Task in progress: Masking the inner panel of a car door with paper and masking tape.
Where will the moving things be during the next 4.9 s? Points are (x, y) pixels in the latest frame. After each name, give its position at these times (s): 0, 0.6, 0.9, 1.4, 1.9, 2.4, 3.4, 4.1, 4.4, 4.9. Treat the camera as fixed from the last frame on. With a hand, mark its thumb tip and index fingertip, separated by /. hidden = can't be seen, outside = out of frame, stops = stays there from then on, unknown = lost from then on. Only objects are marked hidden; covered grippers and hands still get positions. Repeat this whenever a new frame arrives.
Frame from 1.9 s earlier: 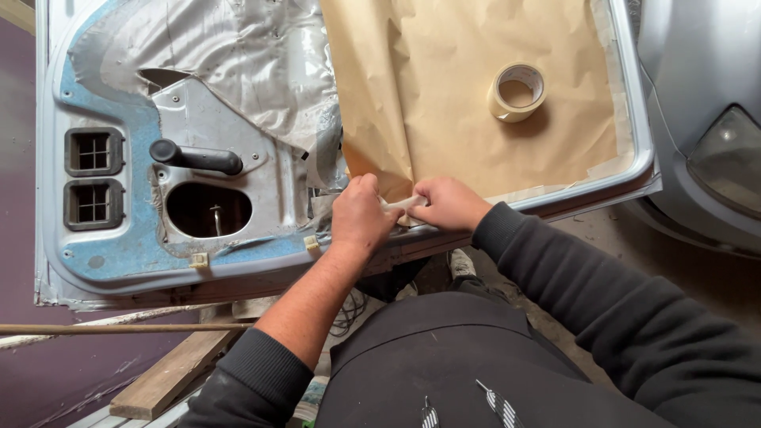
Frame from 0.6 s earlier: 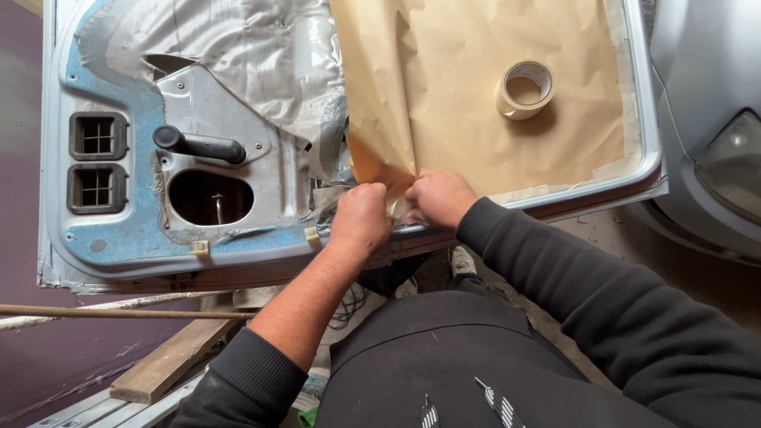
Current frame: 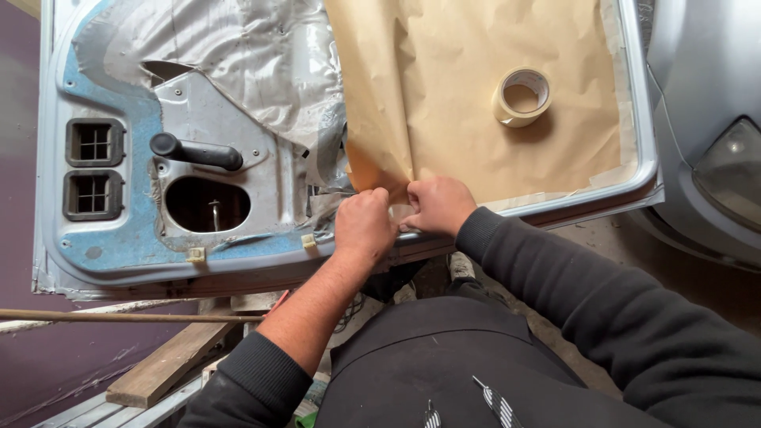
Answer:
strip of masking tape: (401, 213) (395, 214) (396, 214) (391, 214) (387, 216) (382, 215) stops
left hand: (385, 221)/(378, 212) (389, 229)/(378, 214) (384, 228)/(375, 215) (375, 216)/(372, 213) (373, 214)/(366, 211) (366, 213)/(364, 208) (332, 205)/(327, 201) (363, 219)/(354, 220) stops
right hand: (411, 223)/(422, 212) (406, 215)/(418, 208) (414, 212)/(426, 203) (406, 227)/(405, 220) (400, 226)/(404, 222) (397, 230)/(407, 223) stops

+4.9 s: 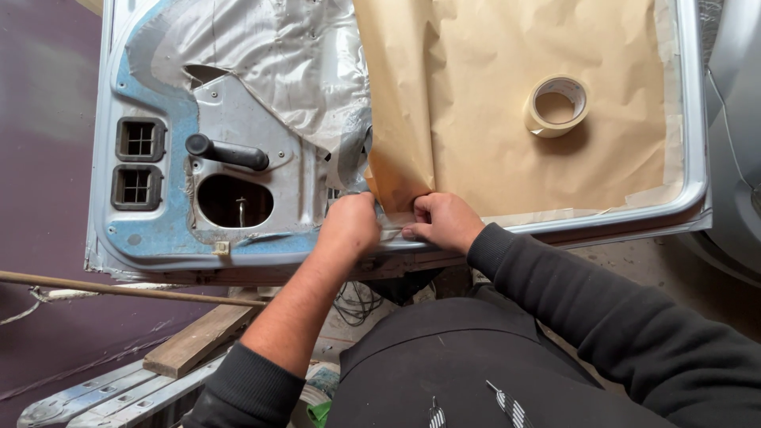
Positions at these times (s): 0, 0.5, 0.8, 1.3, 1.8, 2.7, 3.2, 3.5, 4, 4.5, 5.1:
roll of masking tape: (555, 107) (555, 107) (555, 107) (555, 107) (555, 107) (555, 107) (555, 107) (555, 107) (551, 112) (555, 111) (554, 279)
strip of masking tape: (394, 222) (393, 222) (395, 224) (393, 223) (390, 226) (396, 228) (416, 227) (399, 228) stops
left hand: (377, 222)/(367, 220) (377, 228)/(366, 221) (387, 230)/(374, 226) (383, 230)/(366, 221) (371, 228)/(359, 216) (411, 291)/(388, 224) (429, 289)/(403, 223) (427, 287)/(383, 233) (414, 270)/(382, 250) (388, 413)/(382, 409) (425, 237)/(430, 228)
right hand: (408, 236)/(425, 230) (409, 237)/(425, 229) (413, 235)/(425, 228) (414, 236)/(425, 227) (398, 239)/(424, 229) (420, 255)/(410, 227) (449, 257)/(438, 242) (450, 248)/(439, 236) (550, 149)/(551, 118) (569, 134)/(565, 123) (553, 317)/(556, 296)

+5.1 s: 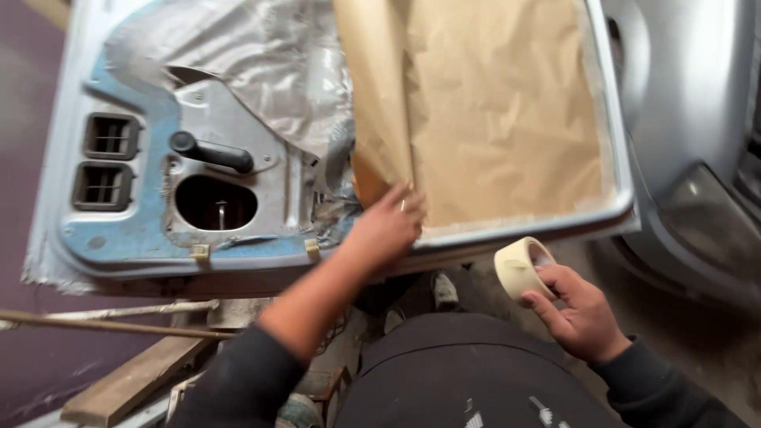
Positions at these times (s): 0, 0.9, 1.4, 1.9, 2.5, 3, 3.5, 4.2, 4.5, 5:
roll of masking tape: (527, 269) (593, 318) (543, 253) (533, 239) (539, 252) (560, 259) (575, 293) (575, 285) (549, 170) (525, 142)
short strip of masking tape: hidden hidden hidden (511, 258) (511, 247) (513, 280) (408, 263) (439, 222) (435, 186) (435, 209)
left hand: (406, 237)/(410, 229) (475, 280)/(470, 263) (531, 245)/(527, 247) (513, 249)/(509, 246) (506, 248)/(509, 241) (489, 290)/(496, 280) (393, 257)/(386, 258) (430, 213)/(430, 208) (424, 182)/(421, 181) (424, 213)/(424, 209)
right hand: (530, 301)/(531, 283) (615, 350)/(605, 316) (565, 302)/(554, 297) (550, 273)/(536, 269) (549, 300)/(536, 253) (541, 286)/(533, 257) (580, 321)/(575, 315) (577, 291)/(574, 282) (534, 200)/(536, 171) (446, 210)/(452, 206)

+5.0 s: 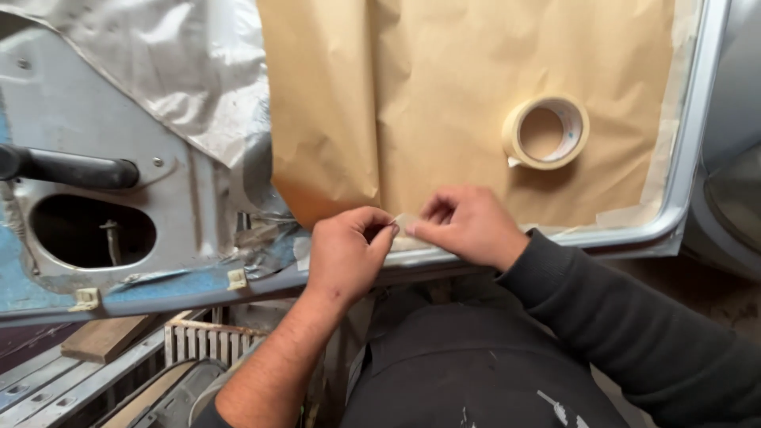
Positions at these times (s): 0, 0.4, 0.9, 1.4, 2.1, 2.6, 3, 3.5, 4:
short strip of masking tape: (405, 226) (417, 237) (409, 242) (412, 242) (400, 245) (399, 242) (398, 240) (397, 237) (402, 242)
left hand: (390, 234)/(391, 226) (392, 245)/(390, 237) (382, 243)/(379, 250) (387, 237)/(386, 245) (382, 234)/(379, 237) (388, 227)/(384, 235) (399, 219)/(390, 225) (378, 229)/(371, 237) (375, 233)/(369, 239)
right hand: (420, 229)/(431, 218) (441, 243)/(439, 233) (429, 246)/(434, 243) (431, 240)/(441, 242) (409, 242)/(421, 248) (422, 254)/(418, 251) (417, 261)/(416, 261) (415, 261)/(412, 259) (416, 269)/(417, 253)

